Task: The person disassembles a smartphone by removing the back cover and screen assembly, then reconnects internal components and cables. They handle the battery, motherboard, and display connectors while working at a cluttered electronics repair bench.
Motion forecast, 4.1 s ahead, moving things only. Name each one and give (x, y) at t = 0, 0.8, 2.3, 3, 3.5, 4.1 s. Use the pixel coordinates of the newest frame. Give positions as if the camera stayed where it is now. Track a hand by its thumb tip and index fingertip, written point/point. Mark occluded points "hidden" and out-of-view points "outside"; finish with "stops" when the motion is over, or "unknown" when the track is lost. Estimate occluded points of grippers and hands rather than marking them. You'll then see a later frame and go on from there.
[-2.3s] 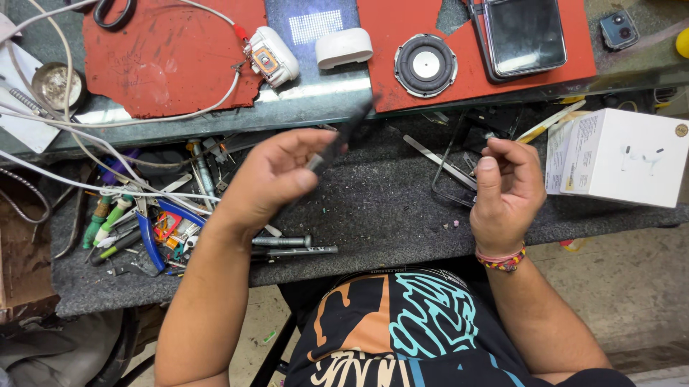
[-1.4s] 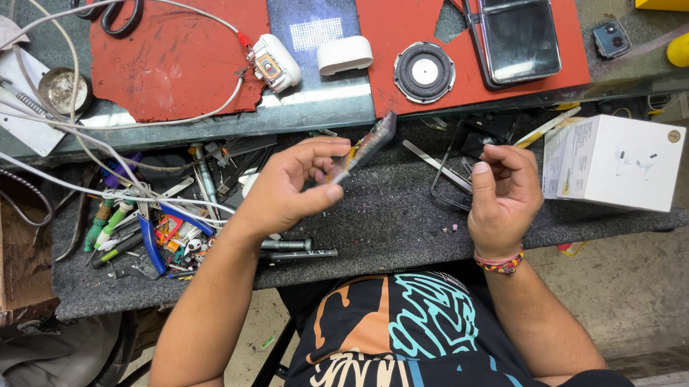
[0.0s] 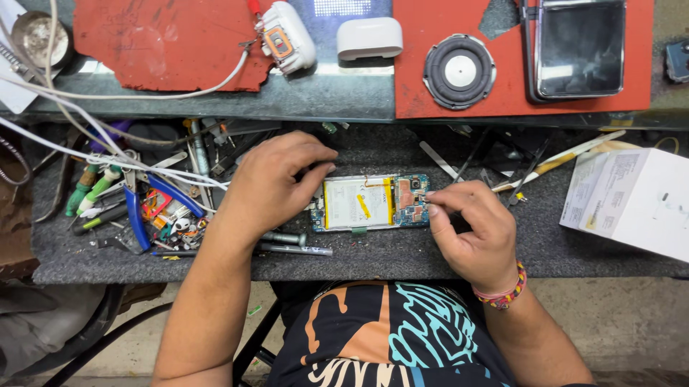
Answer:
green and black phone housing frame: (498, 172) (498, 172) (498, 172) (505, 184) (464, 247) (457, 254)
left hand: (328, 169)/(329, 156) (364, 188)/(363, 174) (367, 190)/(372, 174) (373, 204)/(380, 173) (373, 212)/(384, 176) (356, 240)/(373, 208)
right hand: (435, 207)/(436, 197) (421, 209)/(423, 199) (421, 208)/(421, 198) (465, 236)/(471, 221) (549, 326)/(531, 304) (573, 282)/(542, 274)

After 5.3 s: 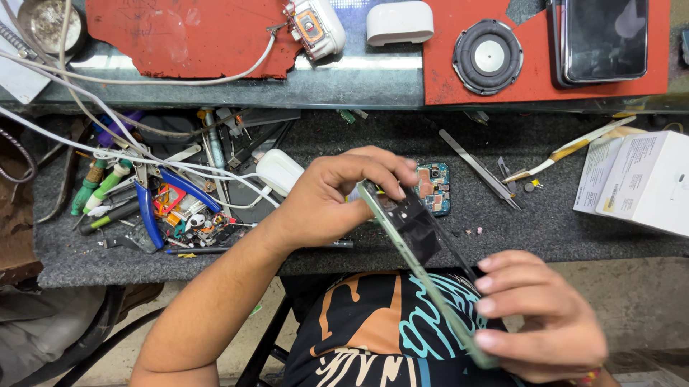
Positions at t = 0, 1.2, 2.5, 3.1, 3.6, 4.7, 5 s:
opened smartphone body with battery and motherboard: (393, 192) (397, 191) (398, 146) (404, 149) (402, 157) (392, 177) (390, 178)
green and black phone housing frame: (433, 266) (514, 172) (535, 172) (526, 170) stops
white earbuds box: (652, 181) (652, 181) (652, 181) (652, 181) (652, 181) (669, 177) (667, 179)
left hand: (391, 206)/(398, 197) (394, 222)/(405, 153) (358, 190)/(377, 147) (365, 189)/(377, 152) (390, 199)/(371, 155) (363, 169)/(354, 149) (371, 172)/(367, 158)
right hand: (485, 347)/(485, 334) (463, 237)/(470, 222) (467, 214)/(477, 198) (465, 213)/(474, 200) (462, 207)/(468, 200) (522, 167)/(543, 139) (524, 160)/(542, 137)

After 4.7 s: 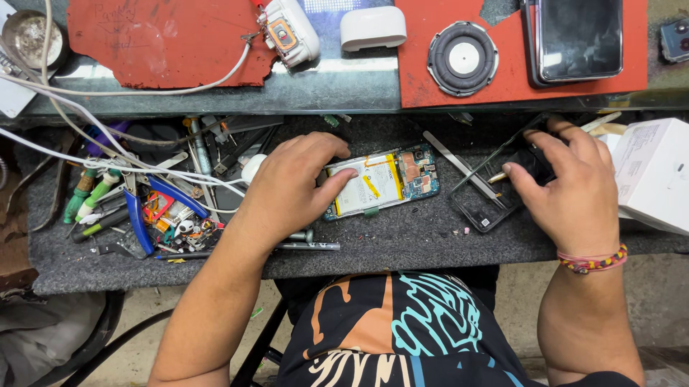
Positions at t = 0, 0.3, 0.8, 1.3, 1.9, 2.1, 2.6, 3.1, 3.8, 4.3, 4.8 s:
opened smartphone body with battery and motherboard: (380, 182) (378, 183) (378, 183) (378, 183) (378, 183) (378, 183) (378, 183) (378, 184) (346, 173) (367, 181) (368, 192)
green and black phone housing frame: (509, 175) (509, 175) (509, 175) (509, 175) (499, 178) (498, 175) (498, 175) (499, 178) (501, 179) (509, 181) (539, 201)
left hand: (350, 174)/(342, 155) (358, 177)/(355, 164) (367, 192)/(368, 172) (326, 183)/(322, 179) (311, 207)/(307, 197) (312, 207)/(309, 198) (316, 208)/(310, 189) (361, 224)/(355, 143) (317, 228)/(318, 154) (358, 222)/(346, 148) (360, 206)/(338, 153)
right hand: (512, 168)/(532, 139) (514, 160)/(531, 137) (425, 198)/(424, 167) (502, 163)/(517, 126) (519, 154)/(525, 133) (517, 153)/(525, 132) (517, 152)/(526, 130) (516, 152)/(525, 130) (518, 152)/(527, 133) (527, 155)/(540, 131) (556, 187)/(606, 174)

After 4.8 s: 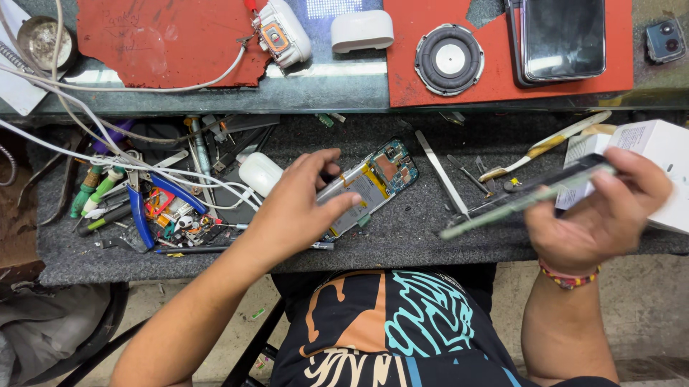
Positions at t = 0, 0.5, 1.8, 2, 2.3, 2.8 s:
opened smartphone body with battery and motherboard: (363, 189) (364, 191) (389, 200) (397, 241) (408, 247) (420, 252)
green and black phone housing frame: (527, 196) (592, 213) (406, 243) (406, 245) (415, 249) (425, 254)
left hand: (354, 203)/(334, 152) (350, 207)/(357, 176) (370, 219)/(385, 189) (378, 240)/(403, 217) (382, 246)/(409, 229) (397, 266)/(413, 227)
right hand: (547, 183)/(595, 169) (614, 197)/(669, 174) (426, 223)/(440, 189) (427, 227)/(433, 192) (435, 232)/(440, 198) (440, 238)/(455, 208)

